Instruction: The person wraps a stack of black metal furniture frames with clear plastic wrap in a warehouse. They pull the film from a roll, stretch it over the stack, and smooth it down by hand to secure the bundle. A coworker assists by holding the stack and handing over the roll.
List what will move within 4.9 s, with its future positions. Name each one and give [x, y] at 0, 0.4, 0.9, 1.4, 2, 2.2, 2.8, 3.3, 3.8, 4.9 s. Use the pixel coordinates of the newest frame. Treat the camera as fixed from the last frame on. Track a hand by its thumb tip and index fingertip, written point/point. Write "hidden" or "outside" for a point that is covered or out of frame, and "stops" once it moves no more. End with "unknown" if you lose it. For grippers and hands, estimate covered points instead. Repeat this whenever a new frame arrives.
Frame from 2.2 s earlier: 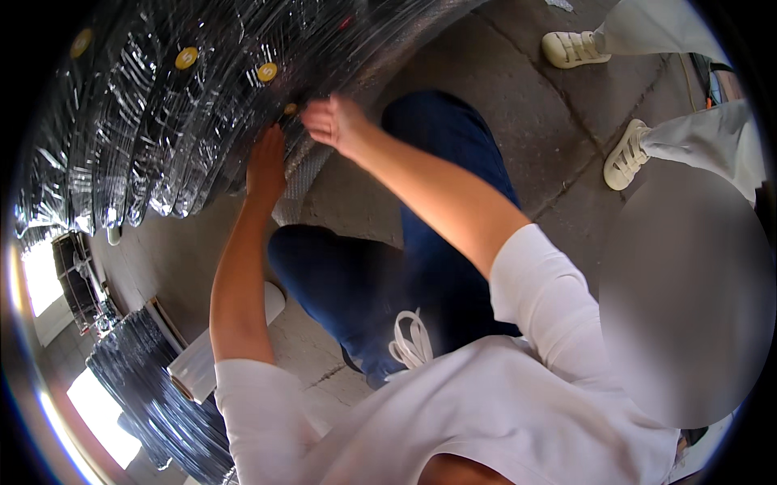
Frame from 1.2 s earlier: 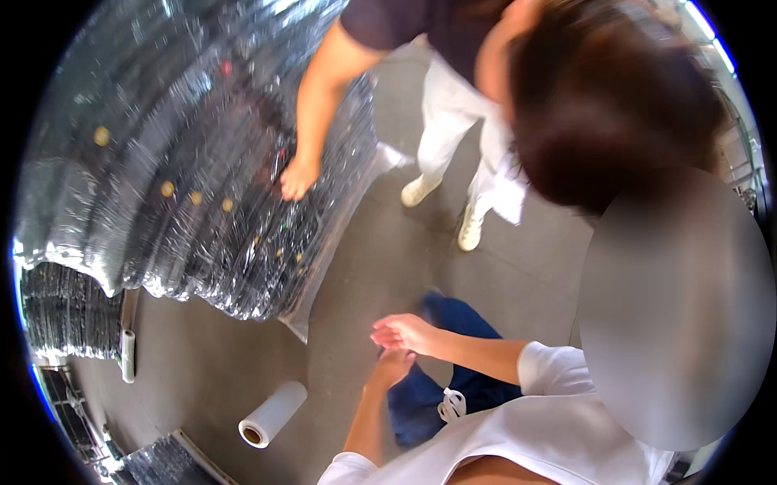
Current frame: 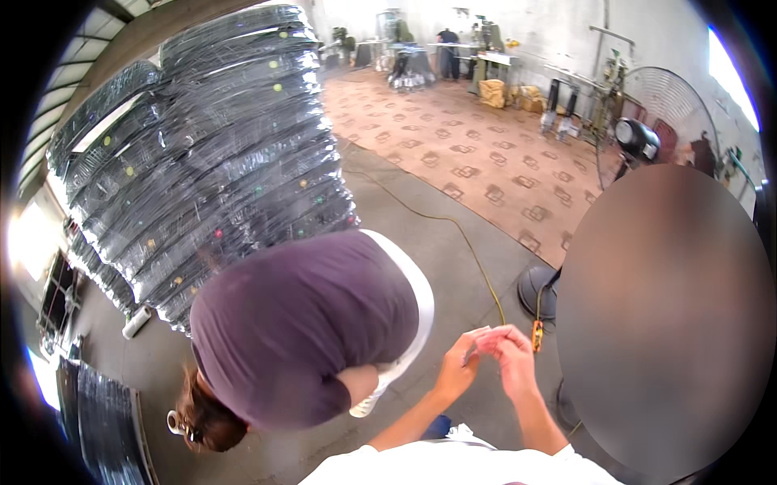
left hand: [473, 357]/[486, 334] [433, 238]/[413, 215] [383, 158]/[371, 142] [268, 87]/[267, 65] [244, 73]/[250, 53] [246, 84]/[250, 65] [253, 131]/[248, 112] [253, 174]/[254, 153] [249, 193]/[256, 166] [262, 238]/[269, 213]
right hand: [497, 340]/[488, 338] [417, 208]/[403, 204] [301, 60]/[294, 41] [283, 32]/[278, 15] [291, 72]/[278, 64] [287, 80]/[275, 74] [293, 117]/[282, 109] [293, 139]/[277, 134] [300, 176]/[282, 175] [325, 223]/[320, 222]

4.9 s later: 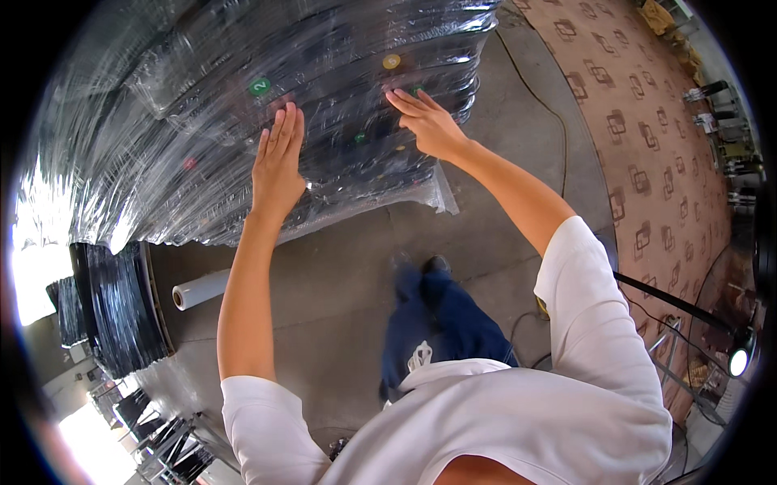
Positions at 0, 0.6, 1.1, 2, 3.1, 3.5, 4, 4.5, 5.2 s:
left hand: [283, 161]/[300, 111] [317, 179]/[336, 148] [306, 165]/[336, 136] [351, 173]/[363, 158] [343, 188]/[358, 176] [349, 191]/[362, 177] [352, 193]/[369, 183] [359, 199]/[371, 186] [369, 209]/[376, 196]
right hand: [417, 133]/[409, 128] [413, 135]/[409, 136] [408, 152]/[405, 157] [410, 134]/[412, 138] [411, 178]/[410, 181] [411, 176]/[414, 177] [407, 187]/[405, 186] [406, 186]/[401, 183] [403, 191]/[402, 190]

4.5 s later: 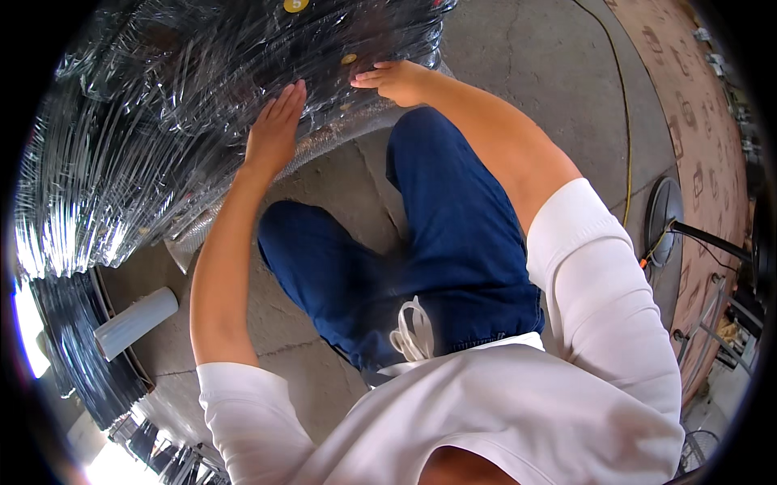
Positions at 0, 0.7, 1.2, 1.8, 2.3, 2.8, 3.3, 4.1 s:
left hand: [284, 126]/[303, 91] [321, 153]/[330, 128] [320, 155]/[326, 125] [343, 166]/[338, 139] [272, 192]/[279, 182] unknown
right hand: [385, 93]/[374, 92] [381, 102]/[379, 103] [386, 117]/[387, 117] [375, 126]/[364, 116] [382, 154]/[380, 151] unknown

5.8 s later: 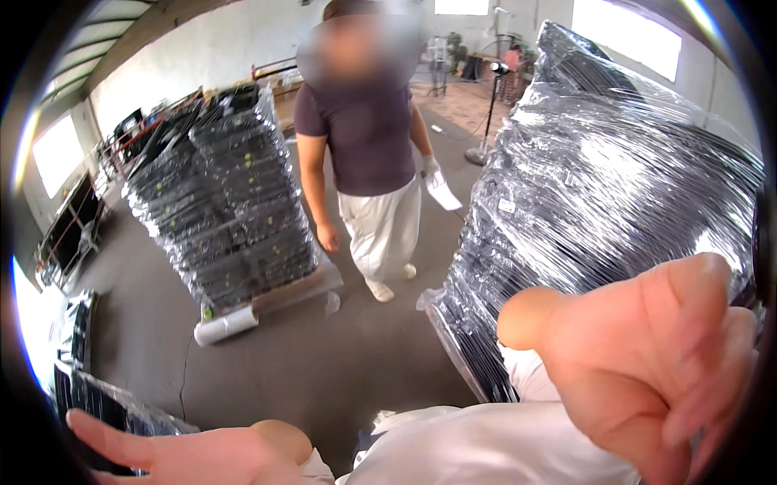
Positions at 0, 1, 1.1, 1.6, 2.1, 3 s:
right hand: [554, 328]/[598, 212] [578, 230]/[601, 199] [580, 228]/[599, 199] [410, 394]/[408, 390] [373, 374]/[379, 394] [473, 206]/[474, 188]

